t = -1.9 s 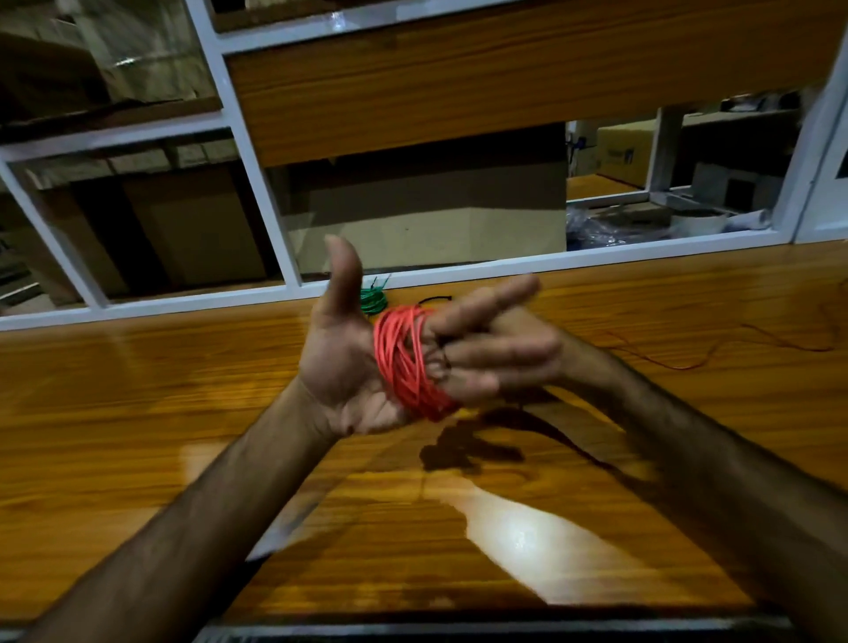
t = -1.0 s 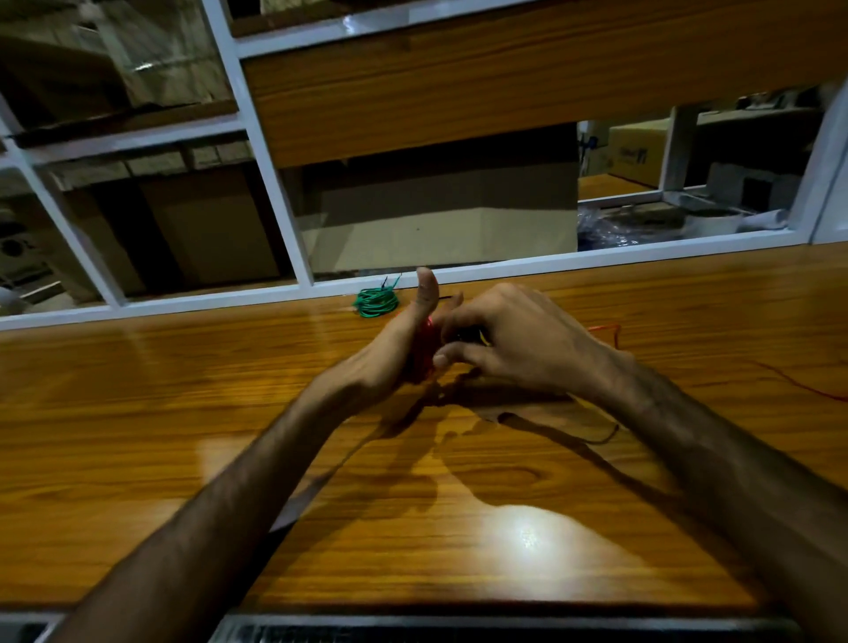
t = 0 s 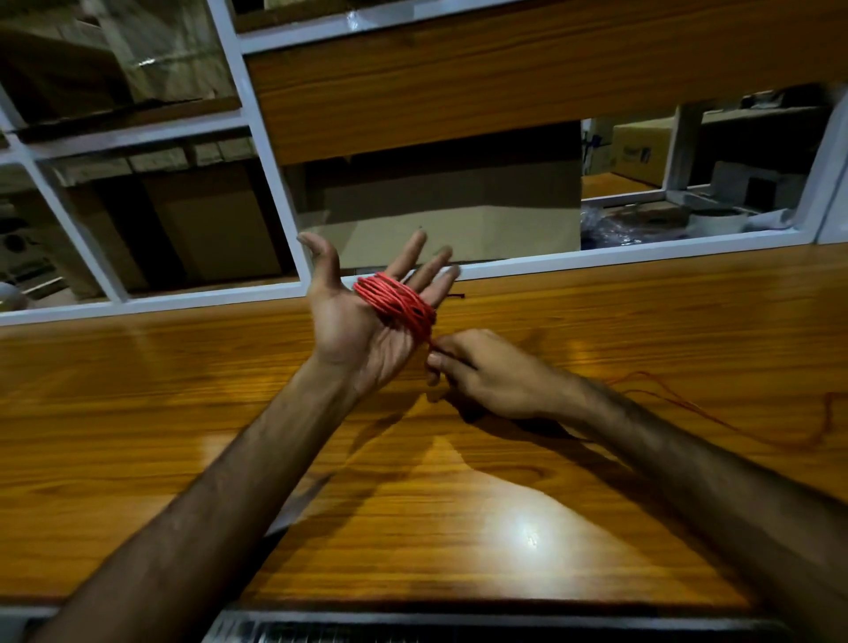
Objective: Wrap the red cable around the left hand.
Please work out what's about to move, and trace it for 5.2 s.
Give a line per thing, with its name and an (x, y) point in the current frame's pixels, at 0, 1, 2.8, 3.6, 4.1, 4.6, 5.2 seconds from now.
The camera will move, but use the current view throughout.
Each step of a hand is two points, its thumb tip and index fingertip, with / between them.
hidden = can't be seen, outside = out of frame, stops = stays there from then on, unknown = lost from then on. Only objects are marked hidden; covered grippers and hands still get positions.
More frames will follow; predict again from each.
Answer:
red cable: (396, 304) (436, 384) (427, 342) (389, 316) (416, 375) (405, 343) (387, 302)
left hand: (329, 220)/(435, 240) (428, 269)/(537, 397) (386, 226)/(528, 291) (376, 241)/(404, 244) (438, 285)/(484, 369) (357, 214)/(519, 291) (307, 230)/(428, 242)
right hand: (429, 355)/(434, 380) (435, 320)/(450, 340) (470, 348)/(456, 332) (421, 361)/(425, 383) (439, 312)/(430, 318) (459, 314)/(451, 315) (425, 344)/(409, 310)

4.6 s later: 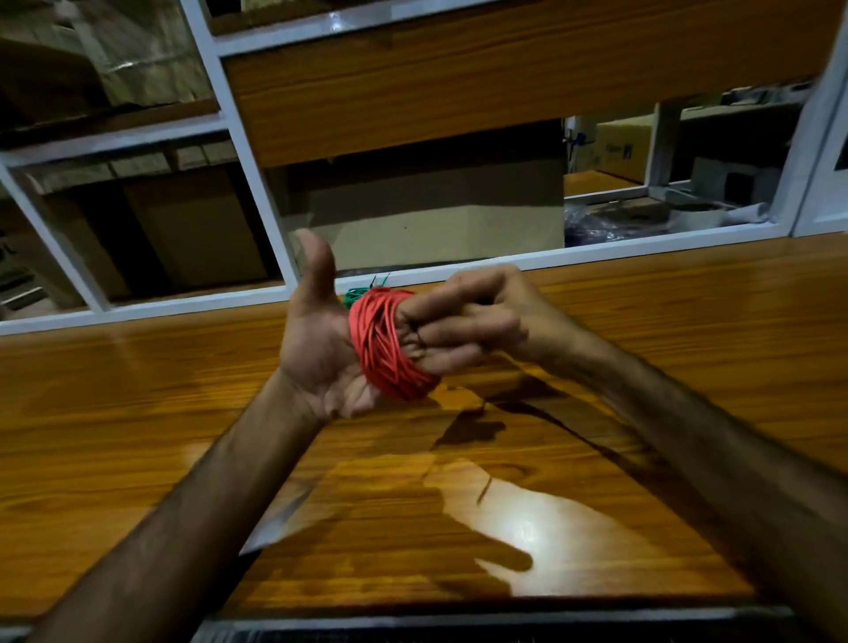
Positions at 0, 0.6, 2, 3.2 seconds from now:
red cable: (386, 345) (368, 304) (349, 305) (365, 309)
left hand: (331, 217)/(498, 290) (285, 233)/(408, 243) (275, 244)/(368, 250) (314, 247)/(381, 246)
right hand: (441, 314)/(431, 315) (408, 345)/(392, 312) (385, 342)/(387, 336) (395, 323)/(397, 311)

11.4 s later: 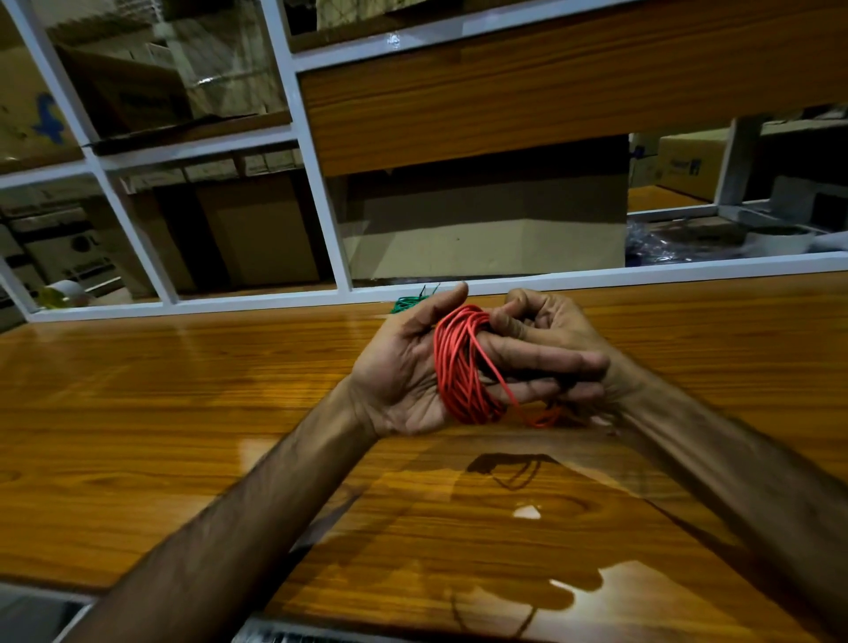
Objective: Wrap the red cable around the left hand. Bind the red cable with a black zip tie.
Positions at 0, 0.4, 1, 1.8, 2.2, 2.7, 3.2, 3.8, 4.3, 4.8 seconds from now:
red cable: hidden (462, 358) (491, 341) (508, 322) (489, 336) (453, 328) (449, 329) (435, 342) (398, 343) (403, 340)

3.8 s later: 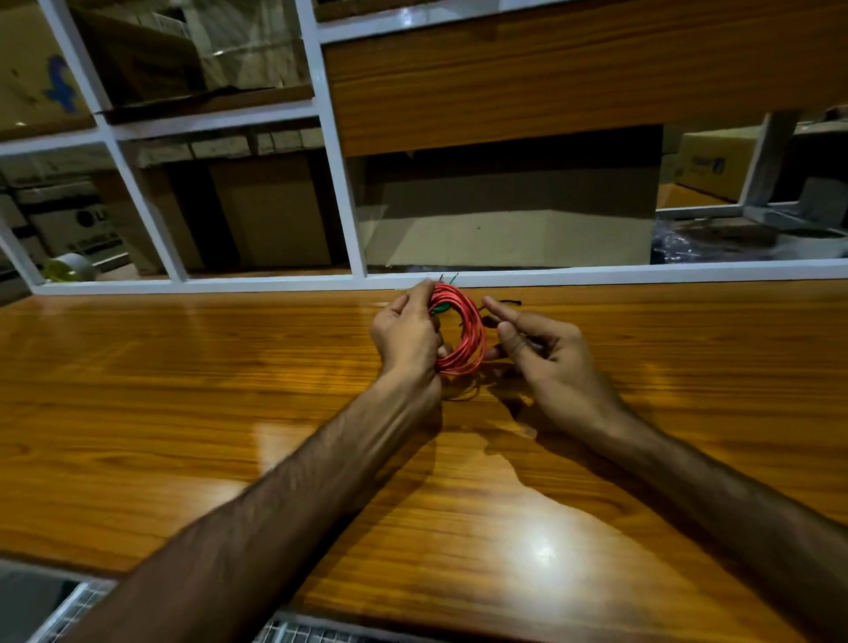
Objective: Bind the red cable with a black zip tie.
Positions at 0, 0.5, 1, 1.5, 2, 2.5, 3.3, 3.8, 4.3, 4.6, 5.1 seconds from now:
red cable: (461, 331) (419, 331) (424, 329) (425, 329) (425, 329) (432, 330) (457, 340) (462, 341) stops
black zip tie: (501, 302) (501, 302) (466, 308) (472, 305) (446, 283) (465, 291) (486, 331) (489, 320) (490, 316) (490, 326) (476, 335)
left hand: (432, 286)/(441, 296) (397, 281)/(406, 289) (395, 282)/(395, 294) (396, 284)/(396, 293) (396, 285)/(395, 293) (402, 284)/(402, 293) (430, 289)/(431, 298) (438, 290)/(437, 300) stops
right hand: (502, 329)/(487, 296) (523, 312)/(519, 303) (487, 313)/(485, 307) (482, 309)/(478, 303) (470, 290)/(469, 296) (488, 309)/(478, 301) (502, 311)/(498, 311) (507, 309)/(502, 298) (513, 303)/(506, 285) (501, 314)/(495, 300) (485, 321)/(495, 296)

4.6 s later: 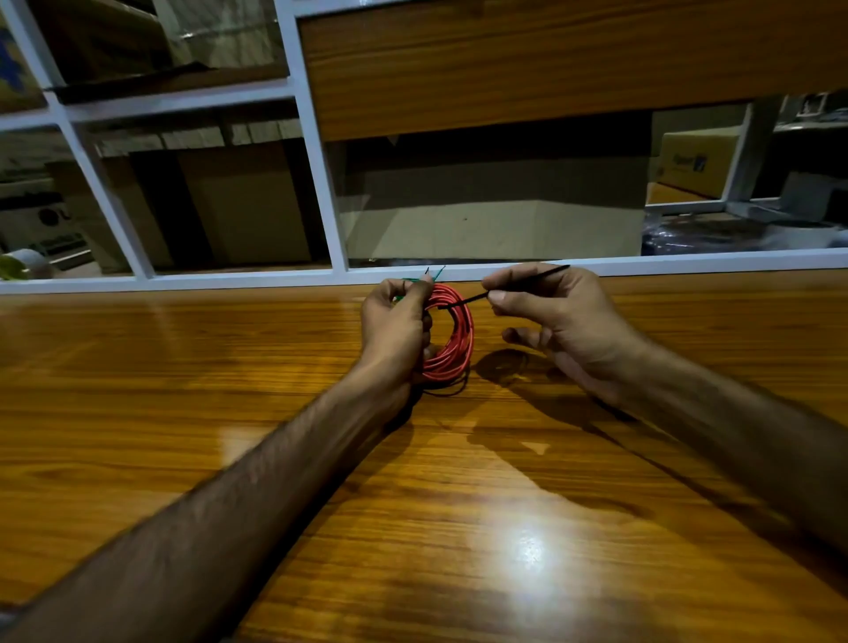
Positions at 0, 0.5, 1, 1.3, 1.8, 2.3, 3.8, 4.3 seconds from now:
red cable: (453, 333) (459, 334) (460, 338) (463, 341) (476, 340) (485, 341) stops
black zip tie: (496, 290) (479, 305) (463, 315) (462, 311) (485, 280) (488, 298) (485, 286) (489, 285)
left hand: (426, 277)/(425, 289) (426, 276)/(424, 294) (430, 281)/(433, 306) (434, 286)/(442, 304) (442, 285)/(452, 300) (454, 283)/(461, 304) (469, 282)/(485, 290) (464, 283)/(477, 293)
right hand: (495, 299)/(488, 285) (478, 308)/(488, 280) (470, 318)/(473, 305) (469, 318)/(474, 302) (481, 289)/(474, 290) (487, 278)/(471, 292) (497, 290)/(485, 302) (493, 291)/(488, 299)

